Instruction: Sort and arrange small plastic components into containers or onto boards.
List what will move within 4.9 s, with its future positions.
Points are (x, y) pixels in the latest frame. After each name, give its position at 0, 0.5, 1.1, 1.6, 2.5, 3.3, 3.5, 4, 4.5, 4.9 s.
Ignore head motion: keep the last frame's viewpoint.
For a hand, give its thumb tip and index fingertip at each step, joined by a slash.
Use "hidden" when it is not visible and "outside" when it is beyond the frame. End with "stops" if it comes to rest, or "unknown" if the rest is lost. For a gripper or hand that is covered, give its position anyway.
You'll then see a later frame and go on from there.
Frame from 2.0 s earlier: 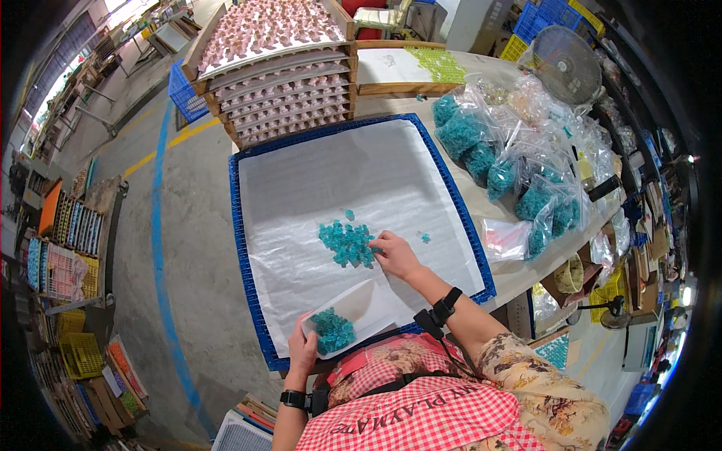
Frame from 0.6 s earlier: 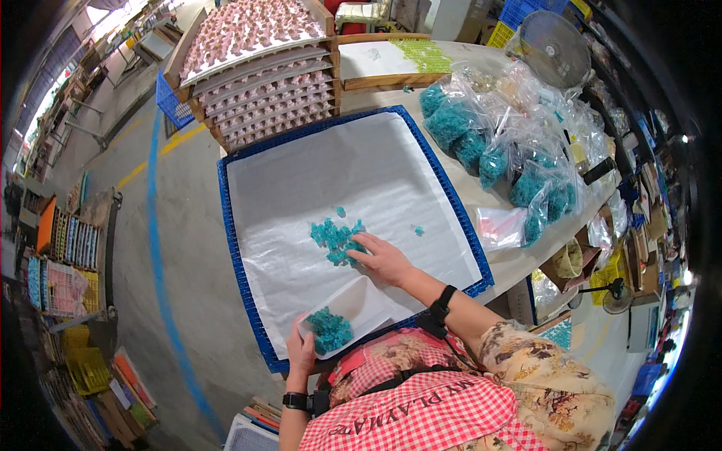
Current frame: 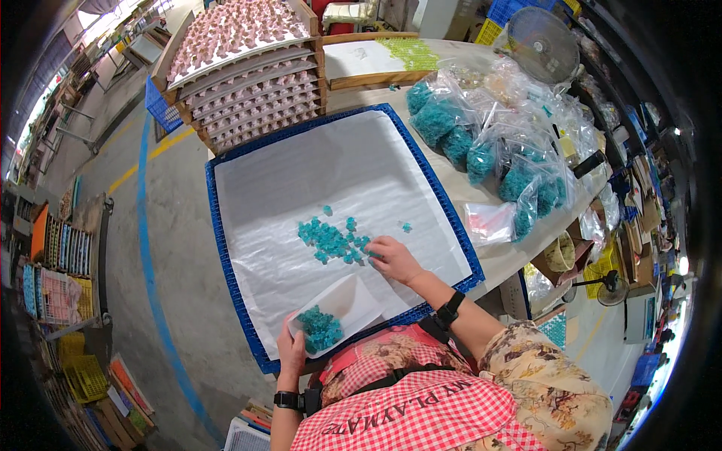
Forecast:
small bunch of teal plastic pieces: (368, 249) (335, 305) hidden hidden hidden hidden hidden hidden hidden hidden
right hand: (372, 257)/(368, 249) (337, 283)/(334, 273) (369, 246)/(368, 238) (346, 269)/(343, 253) (360, 243)/(361, 231) (360, 252)/(361, 245) (340, 302)/(333, 294) (362, 236)/(353, 228) (332, 260)/(323, 244) (365, 259)/(354, 246)

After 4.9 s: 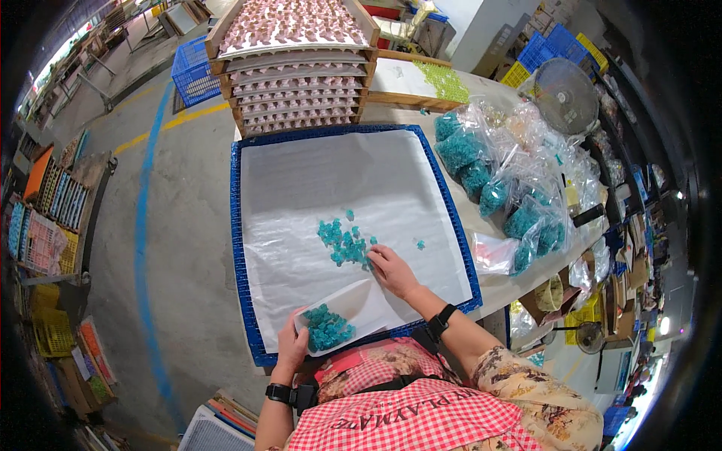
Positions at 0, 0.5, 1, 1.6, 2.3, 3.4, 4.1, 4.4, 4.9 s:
small bunch of teal plastic pieces: (368, 260) (373, 265) (357, 290) hidden hidden hidden hidden hidden hidden
right hand: (375, 268)/(367, 254) (376, 266)/(376, 254) (354, 303)/(347, 287) (371, 266)/(369, 254) (353, 277)/(348, 267) (355, 300)/(345, 288) (362, 248)/(358, 240) (360, 259)/(356, 253) (351, 264)/(342, 256)

